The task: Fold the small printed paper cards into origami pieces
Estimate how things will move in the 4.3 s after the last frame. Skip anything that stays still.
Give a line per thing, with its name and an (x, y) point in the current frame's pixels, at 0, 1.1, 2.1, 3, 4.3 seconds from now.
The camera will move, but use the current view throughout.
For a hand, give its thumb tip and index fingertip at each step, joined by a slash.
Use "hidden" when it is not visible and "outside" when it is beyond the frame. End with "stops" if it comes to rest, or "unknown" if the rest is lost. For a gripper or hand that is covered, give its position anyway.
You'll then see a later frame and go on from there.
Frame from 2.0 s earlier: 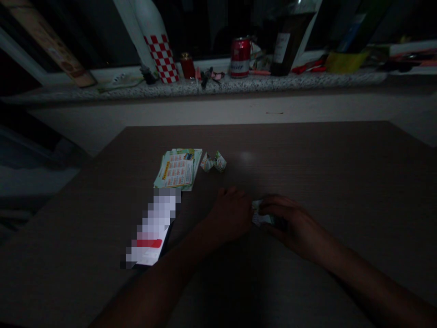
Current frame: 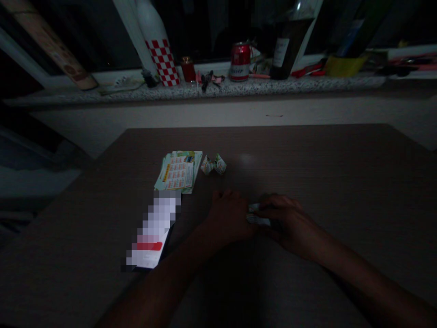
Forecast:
green and white printed paper card: (257, 216) (255, 215) hidden (267, 212) (253, 227)
left hand: (260, 226)/(246, 214) (249, 227)/(251, 218) (261, 226)/(259, 226) (246, 210)/(241, 195) (257, 222)/(256, 205)

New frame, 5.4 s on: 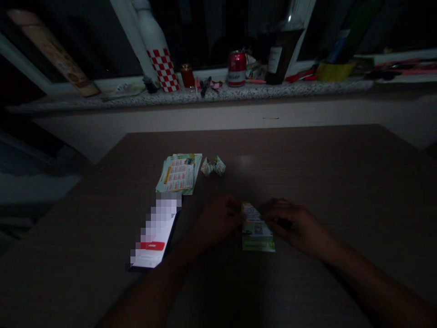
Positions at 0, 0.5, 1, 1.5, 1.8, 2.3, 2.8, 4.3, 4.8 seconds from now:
green and white printed paper card: (257, 229) (258, 231) (259, 213) (259, 212) (259, 212) (259, 211) (258, 207) (263, 209) (261, 216)
left hand: (248, 216)/(243, 211) (249, 220)/(249, 206) (255, 216)/(251, 215) (263, 223)/(260, 223) (262, 220)/(258, 221) (248, 207)/(245, 211) (238, 203)/(237, 203) (253, 209)/(255, 210) (254, 212)/(257, 213)
right hand: (268, 223)/(263, 226) (268, 222)/(264, 221) (271, 221)/(267, 218) (269, 225)/(263, 222) (269, 226)/(261, 223) (272, 224)/(267, 218) (277, 221)/(272, 217) (267, 215)/(276, 183) (276, 209)/(276, 186)

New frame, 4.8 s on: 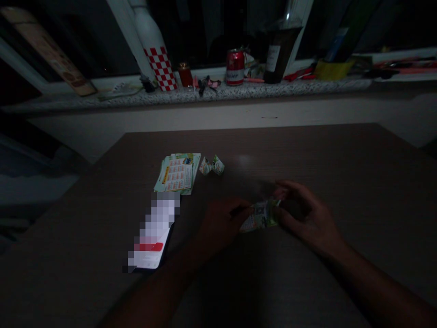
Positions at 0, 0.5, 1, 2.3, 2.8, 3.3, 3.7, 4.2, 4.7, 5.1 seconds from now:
green and white printed paper card: (259, 216) (261, 235) (260, 234) (261, 217) (259, 216) (260, 213) (260, 209) (263, 216) stops
left hand: (253, 211)/(256, 212) (248, 216)/(258, 212) (247, 216)/(251, 205) (256, 238)/(259, 235) (250, 231)/(256, 228) (256, 234)/(258, 227) (260, 235)/(259, 225) (254, 228)/(257, 223) (255, 218)/(253, 218) (253, 213)/(250, 217)
right hand: (274, 209)/(274, 185) (267, 219)/(266, 220) (267, 218)/(264, 221) (273, 216)/(268, 222) (267, 233)/(258, 224) (265, 227)/(257, 221) (270, 230)/(265, 230) (277, 226)/(277, 227) (272, 213)/(270, 209) (270, 212)/(268, 202)

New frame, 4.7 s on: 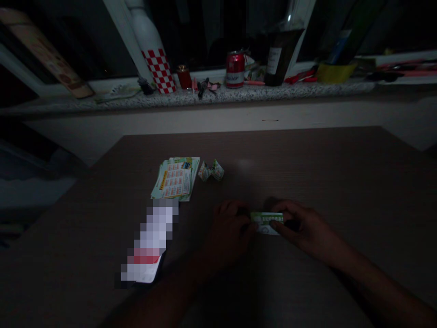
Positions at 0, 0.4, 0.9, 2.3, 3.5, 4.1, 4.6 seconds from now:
green and white printed paper card: (266, 222) (265, 222) (265, 223) (270, 220) (267, 220) (267, 222) (266, 231)
left hand: (256, 227)/(254, 227) (254, 222)/(251, 226) (253, 225)/(249, 225) (260, 225)/(264, 220) (254, 225)/(258, 225) stops
right hand: (274, 223)/(273, 218) (272, 221)/(270, 210) (271, 222)/(269, 211) (279, 225)/(276, 220) (285, 231)/(278, 232) (281, 229)/(275, 227) (279, 221)/(278, 212)

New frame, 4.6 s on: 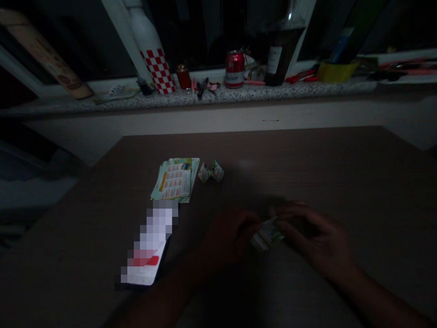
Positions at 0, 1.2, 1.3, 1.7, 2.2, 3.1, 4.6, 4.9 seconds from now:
green and white printed paper card: (266, 234) (265, 213) (267, 214) (271, 217) (276, 219) (272, 223) (267, 216) (266, 214)
left hand: (257, 224)/(259, 228) (259, 220)/(256, 222) (261, 222)/(258, 224) (261, 224)/(265, 229) (260, 226)/(259, 222) (258, 224)/(254, 220) (259, 228)/(252, 226) (248, 217)/(242, 222)
right hand: (279, 224)/(278, 214) (278, 221)/(283, 199) (277, 221)/(284, 198) (275, 222)/(284, 191) (269, 223)/(278, 191) (257, 237)/(260, 229) (263, 224)/(266, 207) (264, 226)/(266, 207)

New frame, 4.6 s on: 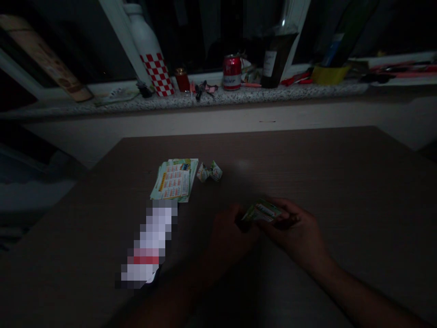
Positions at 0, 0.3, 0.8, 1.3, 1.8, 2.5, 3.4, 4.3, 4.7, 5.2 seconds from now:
green and white printed paper card: (264, 213) (263, 211) (263, 207) (265, 208) (260, 206) (258, 206) (260, 208) (253, 224) (252, 222) (254, 221)
left hand: (256, 225)/(249, 223) (246, 215)/(239, 219) (260, 225)/(256, 222) (255, 224)/(249, 227) (251, 221)/(245, 224) (245, 217)/(245, 215) (249, 229)/(274, 218) (239, 237)/(255, 234) (241, 234)/(247, 234) (245, 222)/(244, 224)
right hand: (259, 221)/(263, 205) (261, 223)/(262, 204) (261, 217)/(267, 204) (268, 214)/(273, 198) (271, 207)/(280, 200) (271, 215)/(269, 201) (269, 219)/(266, 221) (263, 231)/(255, 221) stops

